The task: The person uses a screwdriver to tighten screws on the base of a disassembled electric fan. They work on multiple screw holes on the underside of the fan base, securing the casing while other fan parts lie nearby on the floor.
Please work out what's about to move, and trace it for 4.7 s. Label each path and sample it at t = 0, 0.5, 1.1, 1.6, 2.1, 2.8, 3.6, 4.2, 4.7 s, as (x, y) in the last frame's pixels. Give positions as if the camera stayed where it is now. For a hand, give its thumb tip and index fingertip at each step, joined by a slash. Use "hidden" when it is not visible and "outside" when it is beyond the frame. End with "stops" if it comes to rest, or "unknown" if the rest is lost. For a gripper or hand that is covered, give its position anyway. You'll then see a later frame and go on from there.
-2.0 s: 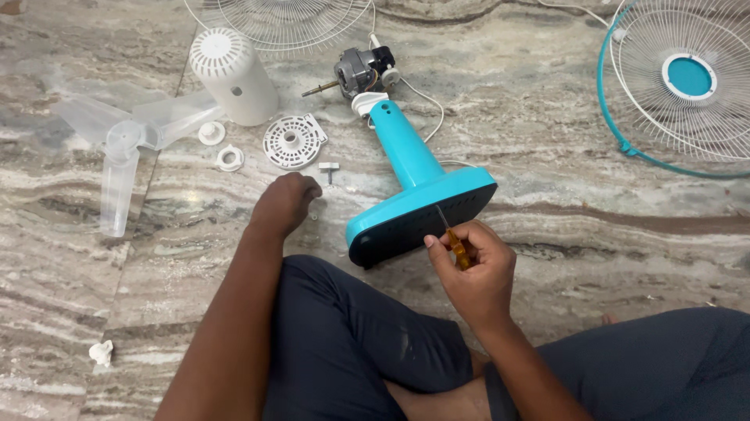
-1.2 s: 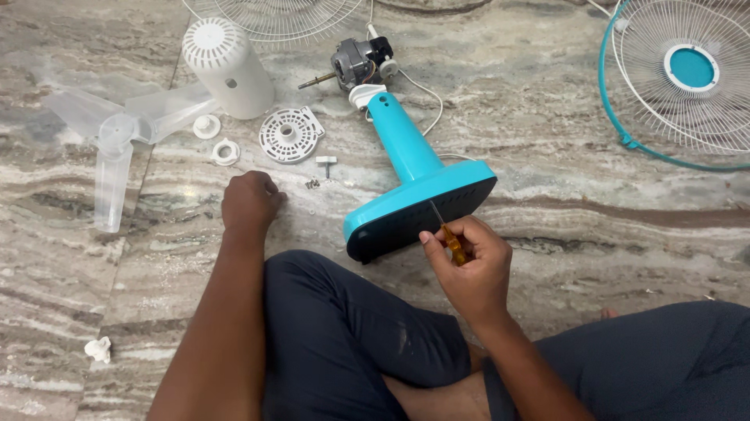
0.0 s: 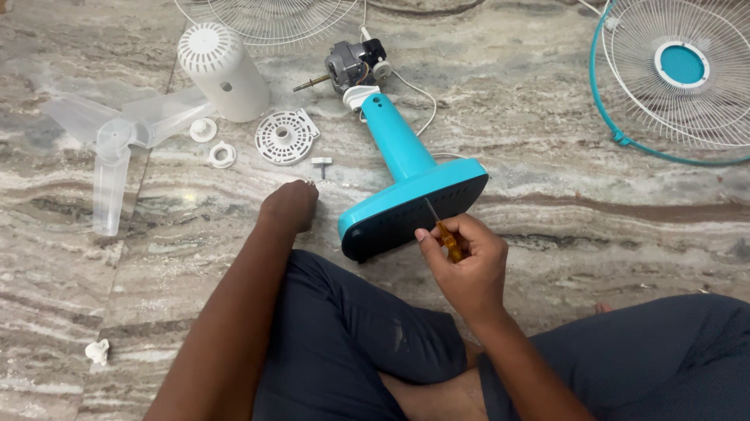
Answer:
yellow-handled screwdriver: (446, 236) (472, 234) (511, 236) (511, 227) (506, 229) (497, 236) (512, 224) (509, 222) (520, 234)
small metal washer: hidden hidden (481, 240) (484, 235) (480, 234) (478, 240) hidden hidden (466, 227)
left hand: (303, 212)/(304, 205) (295, 179)/(298, 182) (478, 239)/(479, 239) (462, 230)/(462, 221) (468, 234)/(469, 226) (468, 235)/(467, 229) (473, 237)/(471, 226) (475, 237)/(471, 225) (470, 232)/(470, 219)
right hand: (420, 231)/(433, 238) (441, 233)/(454, 242) (486, 241)/(484, 240) (489, 238)/(489, 242) (486, 237)/(483, 239) (483, 242)/(484, 237) (484, 239)/(491, 227) (485, 233)/(486, 224) (516, 222)/(521, 210)

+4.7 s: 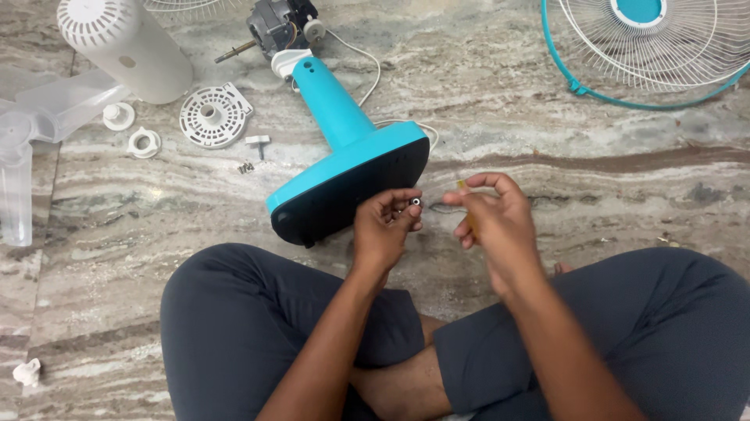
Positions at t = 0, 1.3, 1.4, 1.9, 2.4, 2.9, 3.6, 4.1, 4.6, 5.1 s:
right hand: (461, 192)/(468, 180) (453, 190)/(441, 189) (450, 196)/(440, 191) (446, 199)/(437, 195) (449, 198)/(439, 194) (445, 197)/(437, 195) (448, 201)/(436, 199) (446, 207)/(438, 200) (443, 207)/(438, 203) (450, 206)/(441, 203)

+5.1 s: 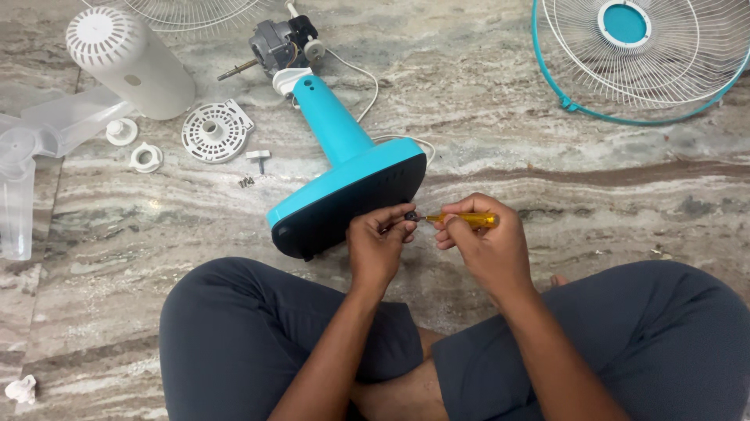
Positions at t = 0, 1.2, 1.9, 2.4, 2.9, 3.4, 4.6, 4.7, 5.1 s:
yellow-handled screwdriver: (464, 220) (490, 222) (441, 233) (433, 236) (452, 217) (451, 222) (462, 185) (461, 183) (459, 178)
small black rubber foot: (411, 216) (409, 218) (408, 214) (404, 214) (409, 212) (416, 217) (425, 167) (424, 165) (422, 161)
small metal screw: hidden hidden hidden hidden (418, 213) (422, 218) (427, 167) stops
left hand: (410, 221)/(412, 204) (409, 222)/(411, 206) (402, 211)/(419, 212) (396, 207)/(416, 217) (408, 212)/(416, 210) (421, 222)/(422, 215) (419, 183)/(401, 137) (419, 177)/(401, 139) (416, 171)/(399, 141)
right hand: (450, 217)/(442, 213) (497, 201)/(483, 216) (415, 234)/(416, 223) (423, 241)/(422, 232) (422, 212)/(425, 213) (423, 219)/(427, 217) (432, 172)/(431, 161) (433, 170)/(431, 161) (430, 165)/(431, 158)

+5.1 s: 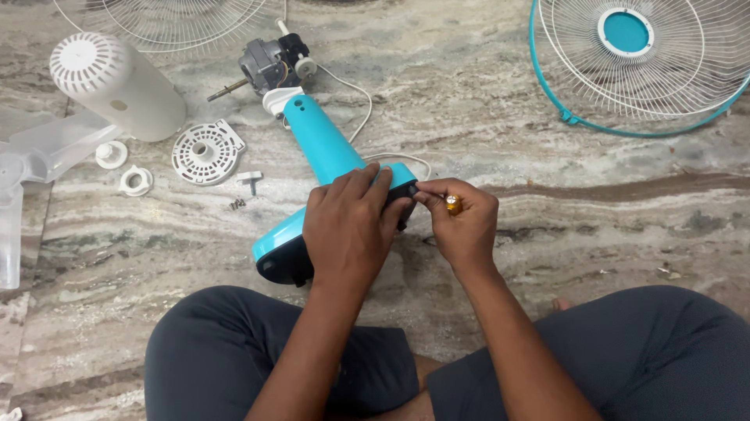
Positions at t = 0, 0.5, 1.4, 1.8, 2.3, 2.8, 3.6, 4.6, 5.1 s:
yellow-handled screwdriver: (452, 205) (458, 196) (440, 206) (483, 195) (451, 236) (450, 236) (451, 236) (441, 230) (440, 228)
right hand: (422, 192)/(422, 185) (415, 192)/(422, 192) (438, 175)/(428, 179) (484, 201)/(500, 207) (450, 247)/(459, 228) (449, 247)/(458, 229) (447, 245)/(458, 226) (444, 230)/(447, 239) (451, 230)/(451, 251)

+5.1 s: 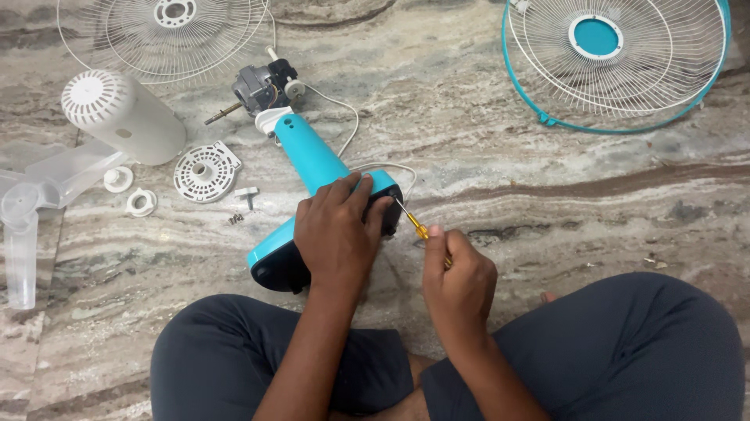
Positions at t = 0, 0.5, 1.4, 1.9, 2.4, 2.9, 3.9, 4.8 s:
right hand: (433, 233)/(435, 253) (430, 233)/(434, 258) (423, 242)/(430, 240) (422, 244)/(431, 240) (423, 236)/(424, 243) (420, 240)/(428, 241) (425, 241)/(431, 234) (414, 243)/(423, 236)

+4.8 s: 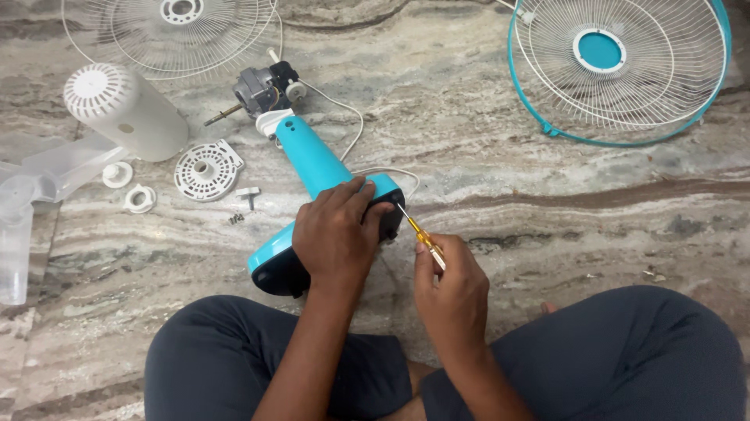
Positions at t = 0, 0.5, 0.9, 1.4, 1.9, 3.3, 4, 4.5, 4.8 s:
right hand: (420, 245)/(429, 239) (418, 248)/(425, 244) (430, 241)/(417, 257) (417, 247)/(424, 243) (427, 237)/(418, 238) (424, 235)/(418, 236) (424, 244)/(432, 234) stops

